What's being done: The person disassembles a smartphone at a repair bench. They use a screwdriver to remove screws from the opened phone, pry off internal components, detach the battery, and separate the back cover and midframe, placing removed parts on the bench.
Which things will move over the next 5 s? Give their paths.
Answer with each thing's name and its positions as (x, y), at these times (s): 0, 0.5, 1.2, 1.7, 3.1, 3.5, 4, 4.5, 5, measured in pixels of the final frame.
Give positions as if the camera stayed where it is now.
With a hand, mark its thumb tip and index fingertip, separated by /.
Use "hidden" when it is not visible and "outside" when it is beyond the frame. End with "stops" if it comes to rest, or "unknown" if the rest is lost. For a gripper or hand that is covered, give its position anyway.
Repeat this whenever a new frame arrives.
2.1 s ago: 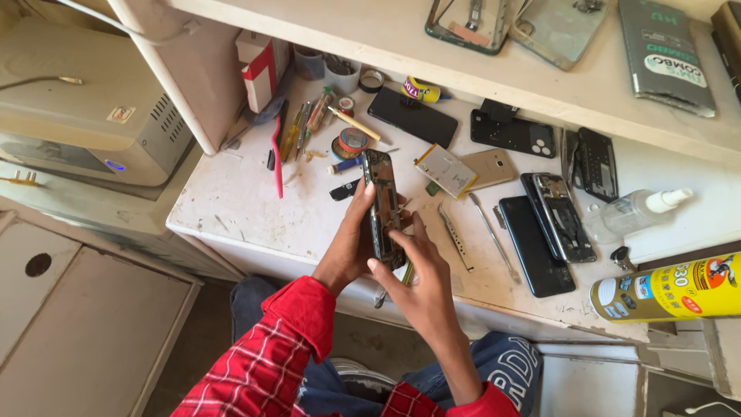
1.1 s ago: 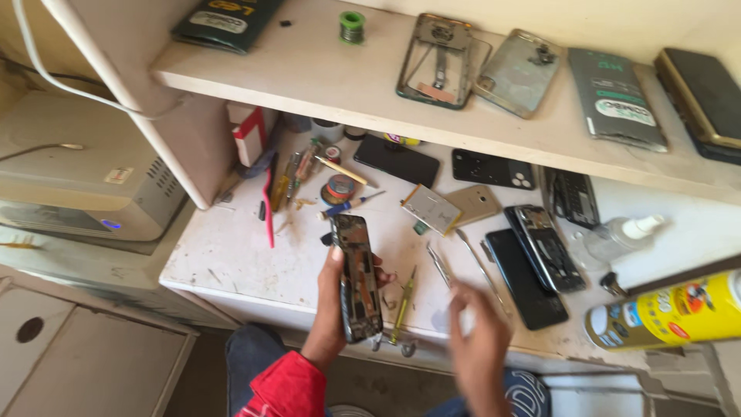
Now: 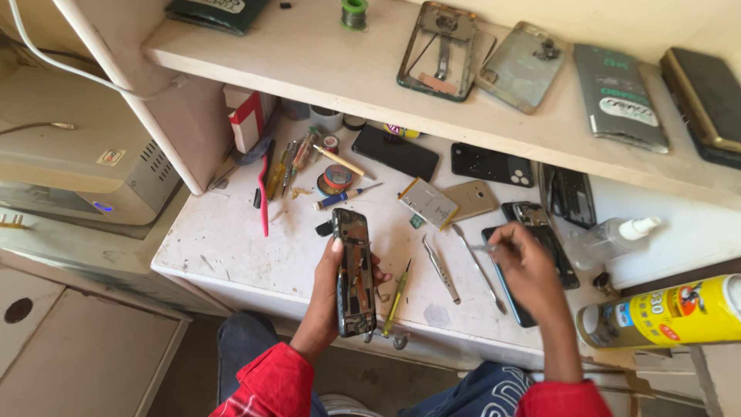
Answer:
opened smartphone midframe: (354, 272) (356, 272) (357, 272) (360, 273) (393, 286) (393, 287) (352, 277) (328, 280) (328, 279)
small thin metal pry blade: (482, 247) (462, 294) (468, 313) (480, 329) (424, 240) (425, 240) hidden hidden hidden
left hand: (335, 240)/(362, 239) (336, 242)/(362, 239) (337, 243)/(363, 238) (352, 247)/(361, 229) (411, 266)/(384, 240) (381, 237)/(383, 238) (325, 225)/(348, 245) (332, 239)/(344, 235) (336, 235)/(355, 243)
right hand: (494, 248)/(494, 244) (473, 279)/(476, 270) (451, 346)/(465, 318) (483, 341)/(486, 324) (427, 247)/(426, 243) (427, 247)/(423, 245) (376, 349)/(374, 345) (324, 362)/(322, 340) (330, 364)/(333, 344)

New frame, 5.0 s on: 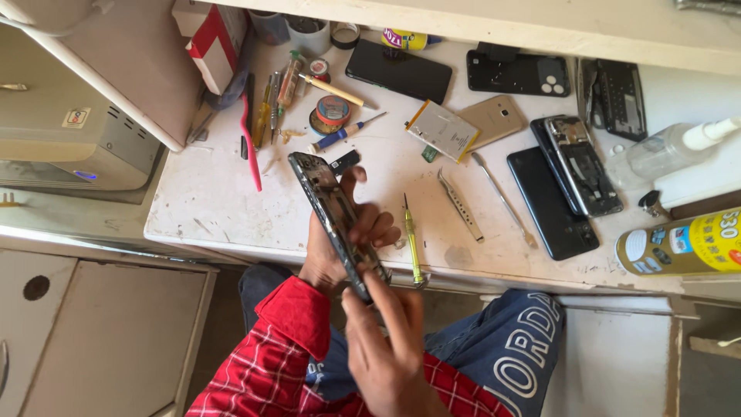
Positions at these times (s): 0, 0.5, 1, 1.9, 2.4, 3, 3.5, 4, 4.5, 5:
opened smartphone midframe: (338, 226) (337, 225) (367, 205) (390, 198) (394, 208) (396, 214) (389, 222) (389, 222) (396, 220) (400, 219)
small thin metal pry blade: hidden hidden hidden (438, 233) (436, 234) (447, 229) (409, 222) (408, 224) (415, 222) (423, 221)
left hand: (341, 177)/(362, 183) (327, 179)/(375, 185) (318, 171)/(379, 174) (335, 147)/(408, 170) (375, 174)/(412, 195) (362, 200)/(398, 209) (365, 212)/(402, 211) (374, 213)/(404, 211) (379, 211)/(409, 210) (380, 212)/(410, 211)
right hand: (350, 311)/(350, 292) (359, 305)/(358, 290) (398, 272)/(403, 260) (442, 240)/(435, 239) (440, 238)/(433, 239) (448, 246)/(448, 235) (421, 232)/(416, 215) (421, 232)/(418, 215) (430, 232)/(426, 213) (431, 227)/(432, 211)

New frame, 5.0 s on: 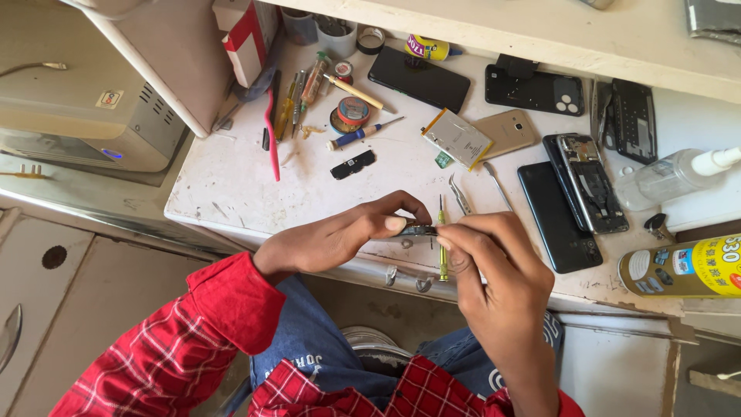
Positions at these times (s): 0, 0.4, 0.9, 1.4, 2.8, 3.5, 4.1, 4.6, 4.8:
opened smartphone midframe: (415, 231) (416, 235) (416, 231) (410, 209) (382, 212) (387, 208) (397, 215) (399, 216) (393, 215)
phone display panel with green back: hidden hidden hidden (407, 214) (380, 214) (386, 212) (394, 220) (397, 221) (390, 221)
small thin metal pry blade: (437, 234) (438, 238) (439, 236) (438, 215) (420, 232) (425, 227) (445, 239) (463, 250) (460, 247)
left hand: (397, 223)/(424, 224) (399, 227)/(427, 220) (401, 224)/(429, 206) (386, 190)/(412, 184) (389, 214)/(361, 180) (395, 211)/(359, 179) (398, 215)/(361, 180) (388, 205)/(353, 181) (375, 200)/(346, 182)
right hand: (444, 241)/(446, 226) (458, 255)/(447, 235) (466, 257)/(448, 233) (451, 230)/(441, 217) (422, 240)/(425, 230) (429, 238)/(432, 232) (450, 249)/(451, 244) (467, 262)/(469, 257) (463, 257)/(466, 253)

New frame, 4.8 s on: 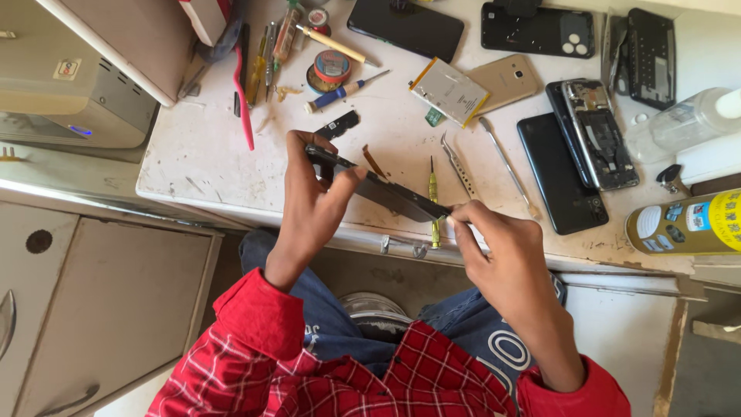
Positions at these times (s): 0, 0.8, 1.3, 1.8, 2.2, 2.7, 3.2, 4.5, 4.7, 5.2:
opened smartphone midframe: (379, 183) (369, 182) (368, 179) (367, 178) (367, 183) (368, 183) (366, 182) (377, 201) (387, 215) (408, 243)
phone display panel with green back: (376, 189) (367, 188) (365, 186) (364, 185) (366, 189) (367, 189) (364, 187) (375, 202) (384, 216) (406, 243)
small thin metal pry blade: (450, 213) (447, 212) (444, 214) (443, 215) (442, 222) (441, 218) (438, 219) (475, 160) stops
left hand: (358, 168)/(327, 150) (341, 165)/(321, 152) (339, 162)/(320, 153) (338, 161)/(319, 152) (342, 169)/(323, 154) (343, 170)/(322, 153) (342, 166)/(321, 150) (374, 195)/(346, 158) (378, 202)/(362, 144) (384, 222)/(380, 177)
right hand: (454, 224)/(457, 219) (442, 220)/(443, 211) (439, 221)/(442, 222) (438, 221)/(443, 221) (436, 223)/(442, 221) (437, 226)/(443, 227) (433, 225)/(444, 224) (419, 244)/(401, 215) (418, 266)/(402, 228) (427, 304)/(417, 254)

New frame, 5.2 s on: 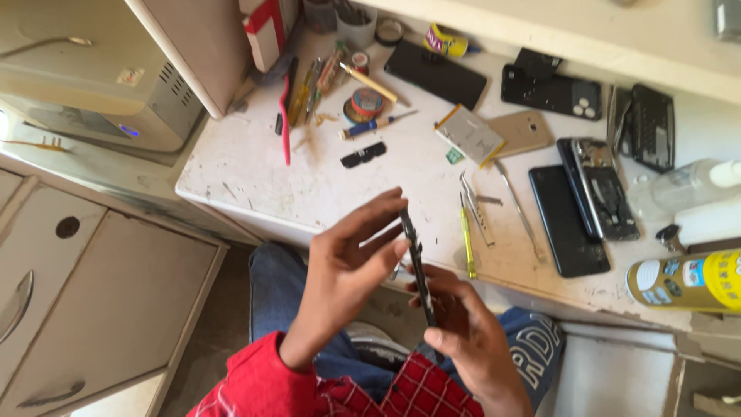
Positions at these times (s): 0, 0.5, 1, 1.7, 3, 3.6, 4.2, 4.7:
opened smartphone midframe: (419, 269) (421, 280) (423, 285) (431, 286) (455, 259) (461, 270) (478, 268) (479, 263)
phone display panel with green back: (417, 269) (419, 280) (417, 286) (422, 289) (440, 258) (412, 262) (400, 270) (387, 272)
left hand: (401, 245)/(401, 204) (407, 268)/(408, 225) (405, 272)/(413, 236) (407, 280)/(410, 241) (450, 313)/(418, 222) (420, 276)/(421, 253) (405, 271)/(413, 256) (392, 274)/(407, 252)
right hand: (431, 331)/(424, 283) (437, 347)/(426, 296) (434, 355)/(431, 305) (444, 351)/(442, 306) (468, 335)/(464, 286) (493, 319)/(473, 277) (522, 310)/(480, 271) (520, 301)/(471, 254)

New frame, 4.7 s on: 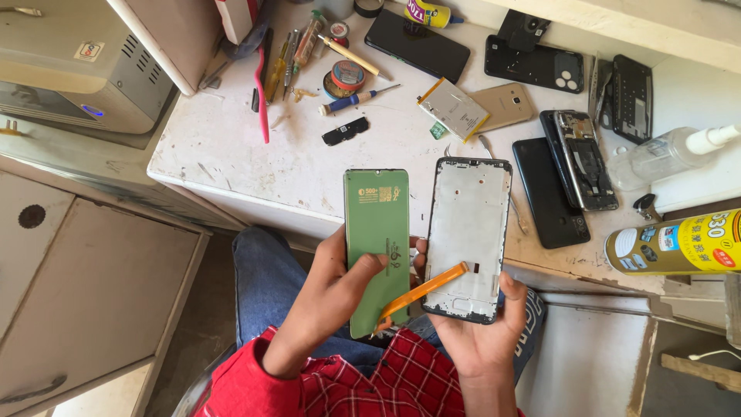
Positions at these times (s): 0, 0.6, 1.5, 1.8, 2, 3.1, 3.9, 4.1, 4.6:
opened smartphone midframe: (467, 240) (451, 243) (469, 251) (470, 254) (470, 253) (367, 241) (385, 177) (408, 210) (435, 251)
phone display panel with green back: (377, 251) (397, 256) (351, 250) (303, 207) (258, 199) (248, 151) stops
left hand: (382, 254)/(396, 231) (420, 302)/(407, 236) (345, 227)/(341, 212) (292, 199)/(278, 181) (251, 190)/(230, 177) (377, 233)/(392, 203) (391, 189)/(412, 179) (404, 226)/(423, 223) (405, 277)/(435, 251)
right hand: (506, 275)/(458, 232) (466, 290)/(452, 239) (487, 290)/(463, 233) (488, 292)/(463, 235) (488, 288)/(464, 235) (406, 279)/(401, 264) (448, 232)/(418, 238) (456, 196)/(431, 215) (485, 200)/(456, 200)

